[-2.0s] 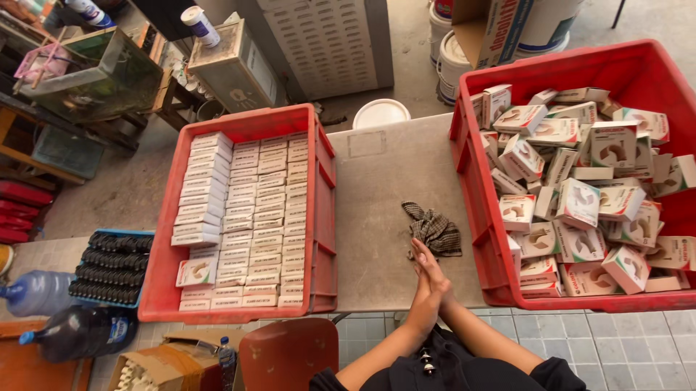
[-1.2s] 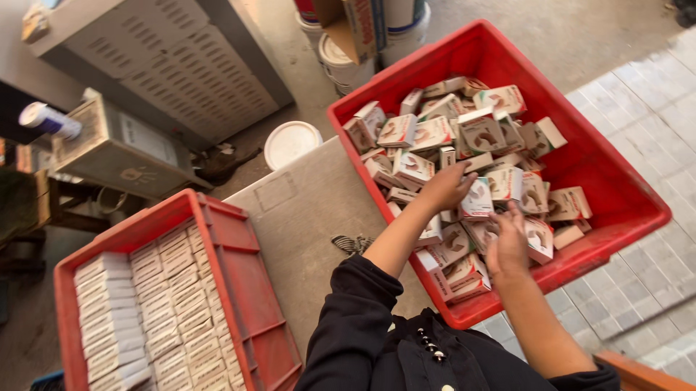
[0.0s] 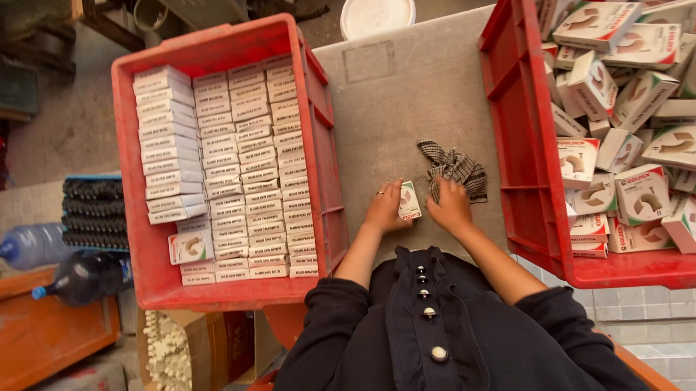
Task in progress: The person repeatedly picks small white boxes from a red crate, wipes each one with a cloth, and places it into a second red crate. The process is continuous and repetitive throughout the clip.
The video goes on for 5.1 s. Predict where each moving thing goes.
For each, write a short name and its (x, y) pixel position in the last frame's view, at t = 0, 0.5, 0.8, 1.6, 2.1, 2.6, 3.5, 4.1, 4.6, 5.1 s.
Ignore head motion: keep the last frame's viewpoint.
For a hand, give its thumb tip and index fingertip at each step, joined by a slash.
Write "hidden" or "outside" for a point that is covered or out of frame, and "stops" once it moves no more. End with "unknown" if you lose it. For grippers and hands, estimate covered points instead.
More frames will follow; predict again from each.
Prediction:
striped cloth: (457, 171) (434, 198) (426, 204) (427, 206) (424, 203) (425, 209) (442, 201) (430, 205) (437, 204) (440, 194)
left hand: (410, 224)/(402, 178) (403, 227)/(391, 178) (402, 227)/(392, 177) (403, 226)/(388, 177) (403, 227)/(386, 178) (401, 228)/(387, 180) (405, 228)/(388, 178) (418, 227)/(401, 172) (420, 225)/(406, 170) (422, 230)/(408, 170)
right hand: (425, 198)/(435, 179) (436, 198)/(433, 182) (400, 225)/(399, 202) (416, 230)/(399, 215) (402, 219)/(394, 202) (399, 223)/(395, 207) (435, 225)/(415, 219) (423, 224)/(406, 217) (432, 227)/(413, 218) (430, 216)/(412, 208)

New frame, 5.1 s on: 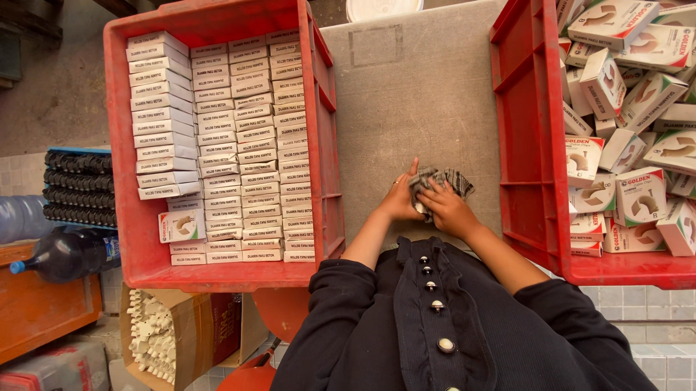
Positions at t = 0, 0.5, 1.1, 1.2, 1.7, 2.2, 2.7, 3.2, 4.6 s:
striped cloth: (444, 185) (426, 196) (441, 188) (435, 192) (438, 192) (452, 187) (437, 189) (431, 191) (446, 186)
small white box: (421, 198) (411, 193) (404, 195) (402, 197) (404, 198) (415, 192) (409, 191) (406, 188) (412, 201)
left hand: (424, 219)/(415, 158) (410, 220)/(403, 163) (408, 218)/(400, 166) (405, 216)/(398, 165) (404, 216)/(396, 164) (415, 217)/(402, 163) (413, 214)/(403, 158) (407, 211)/(398, 158) (411, 222)/(406, 168)
right hand: (434, 205)/(416, 196) (435, 194)/(421, 173) (419, 213)/(403, 189) (418, 218)/(397, 203) (416, 216)/(401, 198) (438, 206)/(422, 179) (428, 213)/(405, 196) (426, 216)/(402, 198) (425, 204)/(409, 185)

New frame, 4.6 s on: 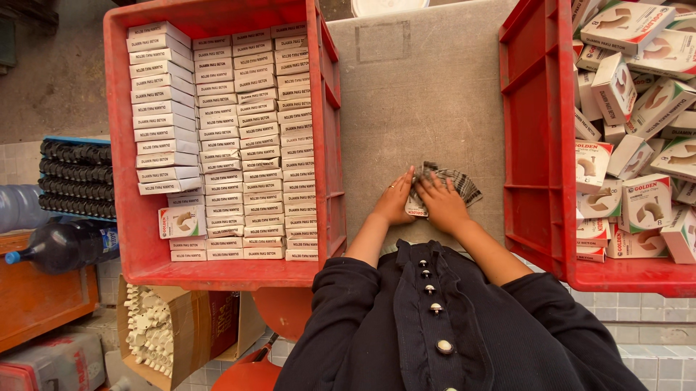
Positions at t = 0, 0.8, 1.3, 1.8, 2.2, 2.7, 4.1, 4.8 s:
small white box: (416, 200) (405, 191) (376, 178) (164, 220) (164, 199) (159, 202) (162, 198) (156, 203)
small white box: (181, 222) (181, 222) (181, 222) (181, 222) (190, 216) (202, 209) (200, 202) (196, 207)
left hand: (415, 221)/(412, 167) (426, 204)/(385, 184) (390, 220)/(338, 187) (156, 225)/(146, 222) (164, 204)/(141, 201) (162, 223)/(137, 207) (177, 221)/(137, 215) (172, 227)/(122, 219)
right hand: (430, 203)/(413, 183) (417, 202)/(428, 189) (403, 192)/(398, 168) (163, 239)/(185, 206) (156, 225)/(182, 194) (156, 222)/(176, 193) (190, 225)/(187, 194) (187, 231)/(183, 195)

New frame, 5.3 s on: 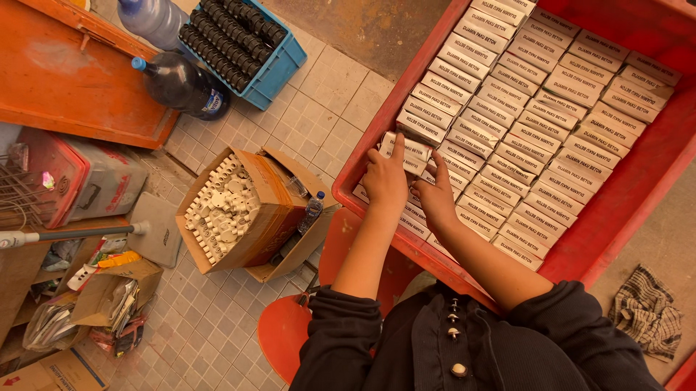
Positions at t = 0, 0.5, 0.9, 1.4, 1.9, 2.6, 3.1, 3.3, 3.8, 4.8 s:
small white box: (409, 148) (389, 144) (417, 150) (411, 137) (411, 139) (409, 138) (413, 135) (413, 135) (409, 144) (413, 157)
small white box: (407, 162) (402, 157) (396, 151) (404, 152) (403, 152) (402, 150) (403, 147) (402, 149) (399, 155) (411, 175)
left hand: (393, 166)/(399, 134) (414, 172)/(383, 161) (404, 149)/(382, 151) (403, 156)/(382, 141) (406, 161)/(383, 140) (410, 160)/(381, 140) (410, 163)/(381, 150) (407, 163)/(381, 148) (408, 164)/(381, 155) (391, 158)/(404, 134)
right hand: (414, 186)/(433, 151) (419, 174)/(414, 160) (412, 173)/(423, 138) (413, 170)/(442, 139) (407, 187)/(437, 148) (428, 147)/(437, 150) (425, 168)/(426, 168) (427, 167)/(426, 164) (423, 171)/(426, 166) (415, 196)/(424, 178)

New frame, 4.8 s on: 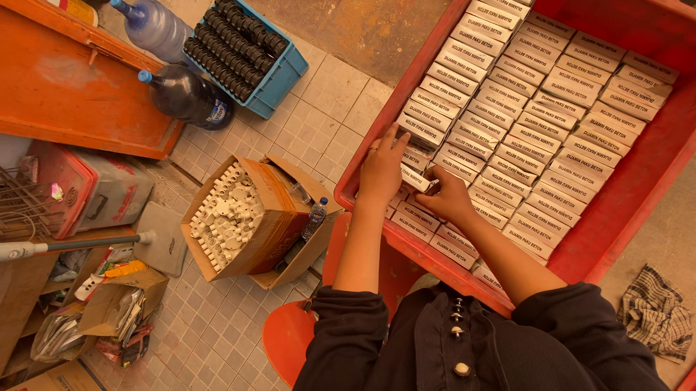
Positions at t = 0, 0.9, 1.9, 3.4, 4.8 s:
small white box: (413, 159) (401, 149) (413, 145) stops
small white box: (413, 178) (422, 188) (408, 160) stops
left hand: (392, 161)/(404, 137) (406, 168)/(387, 155) (414, 162)/(384, 139) (423, 159)/(394, 132) (412, 178)/(383, 139)
right hand: (417, 198)/(425, 180) (432, 197)/(416, 163) (408, 180)/(432, 152) (428, 175)/(425, 146) (417, 181)/(434, 145)

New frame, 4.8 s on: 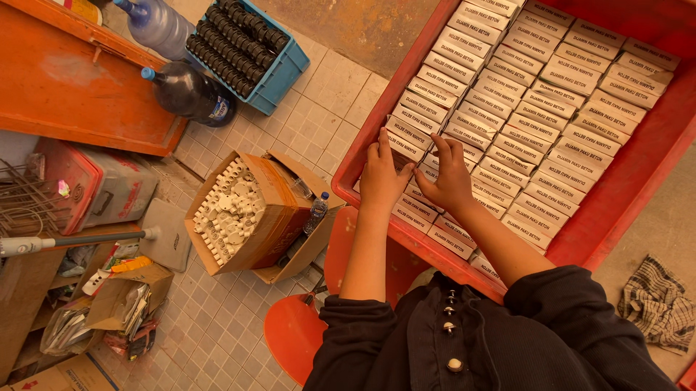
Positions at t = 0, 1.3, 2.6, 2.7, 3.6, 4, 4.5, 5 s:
striped cloth: (656, 302) (656, 302) (656, 302) (656, 302) (612, 286) (620, 287) stops
small white box: (409, 134) (440, 144) stops
small white box: (405, 148) hidden (418, 155) stops
small white box: hidden outside outside outside (578, 274) (585, 277) (590, 276) (598, 277)
left hand: (411, 168)/(382, 129) outside outside (695, 335)/outside (570, 292)/(594, 254) (575, 297)/(595, 257) (583, 298)/(600, 247) (588, 301)/(602, 243)
right hand: (416, 170)/(432, 134) outside outside outside (583, 288)/(595, 266) (592, 288)/(606, 263) (591, 289)/(605, 262) (593, 297)/(607, 269)

